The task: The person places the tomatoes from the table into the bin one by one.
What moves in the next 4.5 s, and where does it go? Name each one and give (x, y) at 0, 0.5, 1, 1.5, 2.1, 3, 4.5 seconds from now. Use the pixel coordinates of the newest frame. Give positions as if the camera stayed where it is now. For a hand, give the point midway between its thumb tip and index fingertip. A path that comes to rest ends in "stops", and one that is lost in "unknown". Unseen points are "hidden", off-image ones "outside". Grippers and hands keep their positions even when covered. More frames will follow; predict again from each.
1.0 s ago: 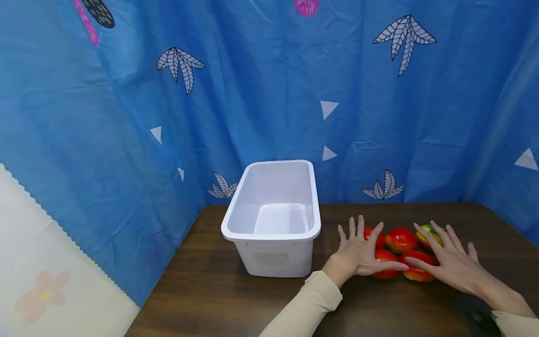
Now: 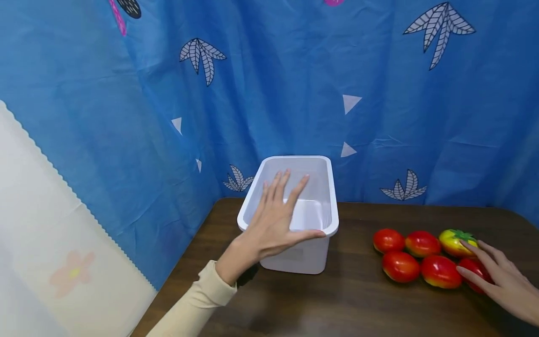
red tomato: (473, 272) (473, 272) (473, 272) (483, 275) (487, 275) (398, 216) (284, 166)
left hand: (317, 205) (254, 199) (259, 208) stops
right hand: (466, 257) (468, 259) (473, 269) (474, 274) (481, 270) (398, 212) (281, 161)

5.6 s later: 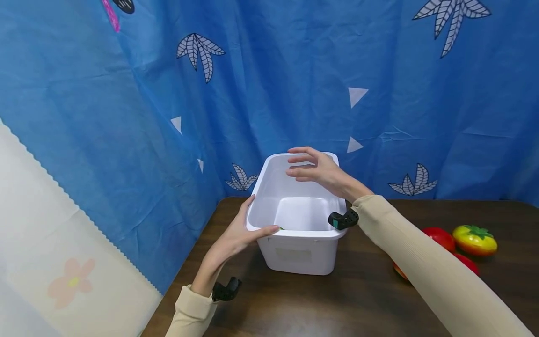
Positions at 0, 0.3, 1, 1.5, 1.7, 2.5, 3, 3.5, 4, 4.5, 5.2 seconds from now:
red tomato: (300, 212) (303, 225) stops
red tomato: (467, 263) (467, 263) (467, 263) (467, 263) (467, 263) (470, 273) (467, 275) (467, 274) (442, 242) (394, 211) (329, 161)
right hand: (289, 162) (307, 160) (419, 213) (452, 257) (456, 264) (456, 271) (456, 272) (457, 268) (437, 236) (391, 207) (328, 154)

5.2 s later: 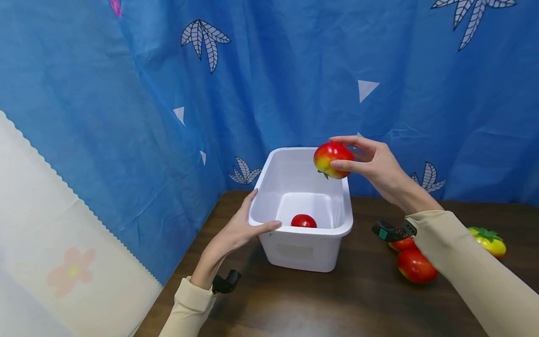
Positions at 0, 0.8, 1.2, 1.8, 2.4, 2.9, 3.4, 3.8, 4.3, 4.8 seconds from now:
red tomato: (334, 160) (302, 156) (303, 161) (300, 163) (295, 225) stops
right hand: (333, 152) (301, 149) (301, 153) (298, 156) (315, 154) (363, 194) (408, 245) (421, 265) stops

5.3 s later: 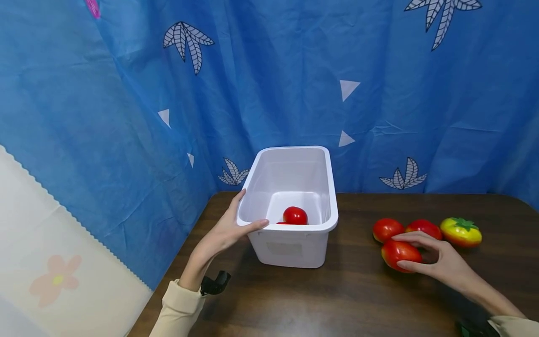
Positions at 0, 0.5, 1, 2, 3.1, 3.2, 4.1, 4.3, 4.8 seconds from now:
red tomato: (402, 256) (389, 236) (356, 201) (302, 160) (289, 156) (286, 160) (310, 223) stops
right hand: (401, 251) (392, 228) (358, 191) (303, 150) (289, 148) (288, 149) (310, 153) (333, 160) (435, 193)

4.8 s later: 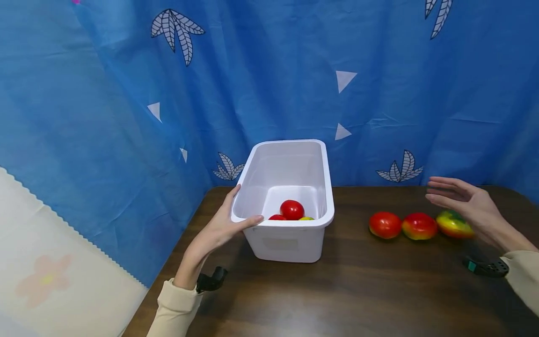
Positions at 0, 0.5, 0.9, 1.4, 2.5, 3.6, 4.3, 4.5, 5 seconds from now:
yellow-topped tomato with green leaves: (456, 225) (456, 225) (456, 225) (457, 225) (453, 213) (339, 164) (293, 148) (288, 144) (286, 150)
right hand: (430, 186) (472, 205) (460, 211) (454, 217) (450, 205) (335, 157) (291, 141) (285, 137) (282, 144)

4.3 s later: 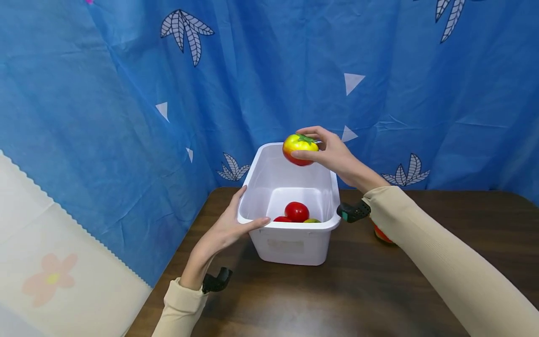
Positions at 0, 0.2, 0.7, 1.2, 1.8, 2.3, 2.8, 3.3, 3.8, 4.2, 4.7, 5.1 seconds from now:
yellow-topped tomato with green leaves: (301, 150) (296, 145) (293, 151) (290, 161) (296, 212) stops
red tomato: (430, 230) (430, 230) (430, 230) (430, 230) (430, 230) (430, 230) (430, 230) (435, 230) (435, 229) (434, 229) (433, 227) (430, 213)
right hand: (298, 142) (292, 139) (289, 145) (287, 147) (326, 143) (397, 184) (439, 216) (430, 223) (425, 223) (422, 223) (425, 221) (425, 208)

